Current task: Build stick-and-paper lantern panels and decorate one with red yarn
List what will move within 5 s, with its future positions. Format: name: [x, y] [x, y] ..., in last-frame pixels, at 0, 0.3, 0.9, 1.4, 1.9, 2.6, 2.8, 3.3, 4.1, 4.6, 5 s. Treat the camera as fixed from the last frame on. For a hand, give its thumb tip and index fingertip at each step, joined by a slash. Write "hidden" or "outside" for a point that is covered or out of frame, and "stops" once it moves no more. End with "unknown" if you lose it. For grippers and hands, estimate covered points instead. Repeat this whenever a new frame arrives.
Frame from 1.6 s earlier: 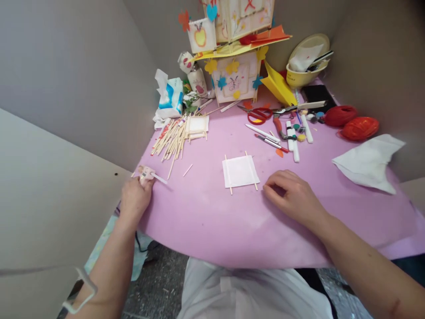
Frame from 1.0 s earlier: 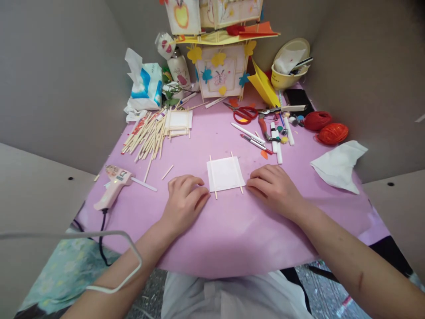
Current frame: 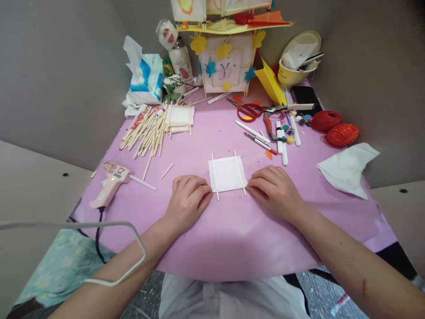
white paper panel with sticks: [227, 174] [227, 174] [227, 174] [227, 174] [227, 174] [234, 166] stops
left hand: [209, 191]/[211, 192] [209, 192]/[212, 192] [209, 191]/[212, 192] [209, 188]/[211, 189] [208, 189]/[208, 188] [239, 183]/[227, 147] [237, 183]/[228, 149] [234, 180]/[226, 150] [234, 180]/[228, 153] [244, 177]/[235, 150] [242, 175]/[234, 151]
right hand: [251, 185]/[250, 188] [251, 184]/[250, 187] [251, 184]/[250, 187] [252, 182]/[252, 186] [252, 182]/[252, 183] [253, 187]/[254, 176] [258, 183]/[263, 169] [245, 179]/[241, 154] [251, 180]/[248, 150] [250, 174]/[246, 150] [248, 171]/[245, 151]

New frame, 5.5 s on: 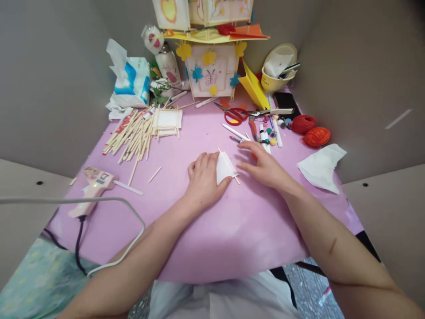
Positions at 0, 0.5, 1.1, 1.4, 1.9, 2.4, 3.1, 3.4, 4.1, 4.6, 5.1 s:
white paper panel with sticks: [223, 167] [224, 168] [220, 170] [219, 168] [219, 167] [219, 169] [217, 168] [215, 168] [214, 170] [217, 168] [218, 168]
left hand: [229, 177]/[221, 154] [229, 177]/[221, 155] [223, 189]/[210, 153] [220, 183]/[211, 154] [217, 179]/[211, 155] [220, 188]/[208, 153] [212, 184]/[210, 156] [209, 185]/[203, 152] [208, 185]/[207, 157] [214, 183]/[207, 157] [218, 172]/[209, 153]
right hand: [238, 164]/[236, 147] [238, 171]/[235, 154] [234, 180]/[232, 155] [227, 179]/[226, 155] [225, 177]/[226, 155] [224, 180]/[225, 154] [218, 180]/[222, 154] [216, 178]/[222, 150] [212, 182]/[216, 152] [220, 179]/[222, 153] [232, 170]/[233, 146]

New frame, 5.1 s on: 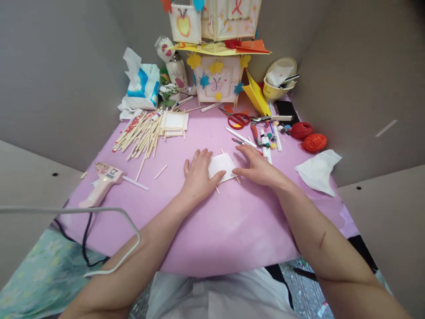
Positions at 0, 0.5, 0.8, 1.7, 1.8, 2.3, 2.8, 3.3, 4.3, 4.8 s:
right hand: [234, 170]/[235, 147] [231, 175]/[232, 153] [232, 171]/[232, 152] [231, 175]/[232, 153] [230, 174]/[231, 154] [232, 176]/[232, 154] [228, 173]/[231, 154] [228, 173]/[232, 152] [244, 166]/[244, 155] [242, 173]/[241, 176]

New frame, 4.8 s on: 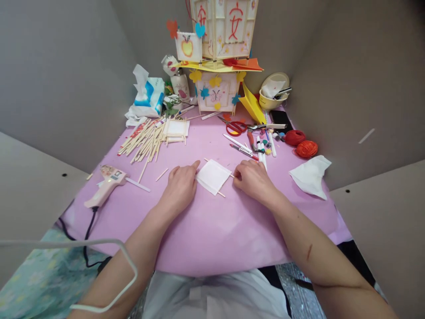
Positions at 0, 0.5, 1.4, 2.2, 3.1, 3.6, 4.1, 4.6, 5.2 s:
left hand: [194, 179]/[200, 163] [182, 183]/[181, 170] [184, 183]/[182, 176] [182, 205]/[178, 190] [169, 233]/[166, 219] [166, 260]/[162, 242] [161, 260]/[158, 245] [166, 259]/[161, 245] [116, 241]/[119, 235]
right hand: [238, 176]/[237, 180] [228, 165]/[225, 162] [227, 170]/[218, 167] [229, 171]/[220, 166] [213, 185]/[208, 181] [170, 257]/[168, 262] [169, 261]/[159, 259] [175, 259]/[159, 264] [137, 305]/[147, 311]

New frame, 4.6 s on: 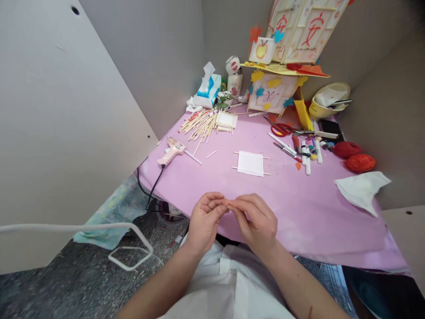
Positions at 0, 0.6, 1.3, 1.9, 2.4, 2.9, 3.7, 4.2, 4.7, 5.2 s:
pink hot glue gun: [173, 151] [173, 151] [174, 147] [221, 143] [248, 150] [247, 150] [247, 151] [247, 151] [247, 150] [244, 153]
left hand: [229, 205]/[221, 197] [192, 183]/[191, 181] [173, 157]/[170, 143] [232, 148]/[229, 154] [256, 153]/[251, 162] [255, 152]/[250, 163] [256, 153]/[250, 165] [256, 153]/[250, 165] [255, 153]/[250, 165] [251, 154]/[248, 164]
right hand: [234, 207]/[227, 204] [198, 232]/[204, 239] [238, 210]/[235, 212] [278, 158]/[275, 156] [276, 163]/[271, 153] stops

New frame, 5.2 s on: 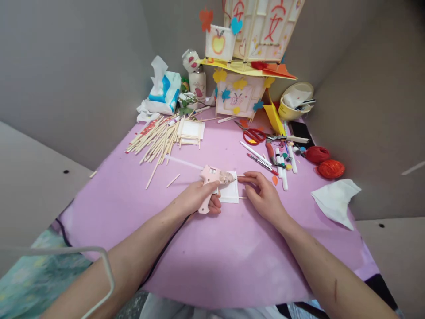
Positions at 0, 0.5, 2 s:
pink hot glue gun: [212, 181] [210, 180] [191, 166]
left hand: [221, 181]/[220, 195] [216, 181]/[220, 195] [196, 167]/[205, 177]

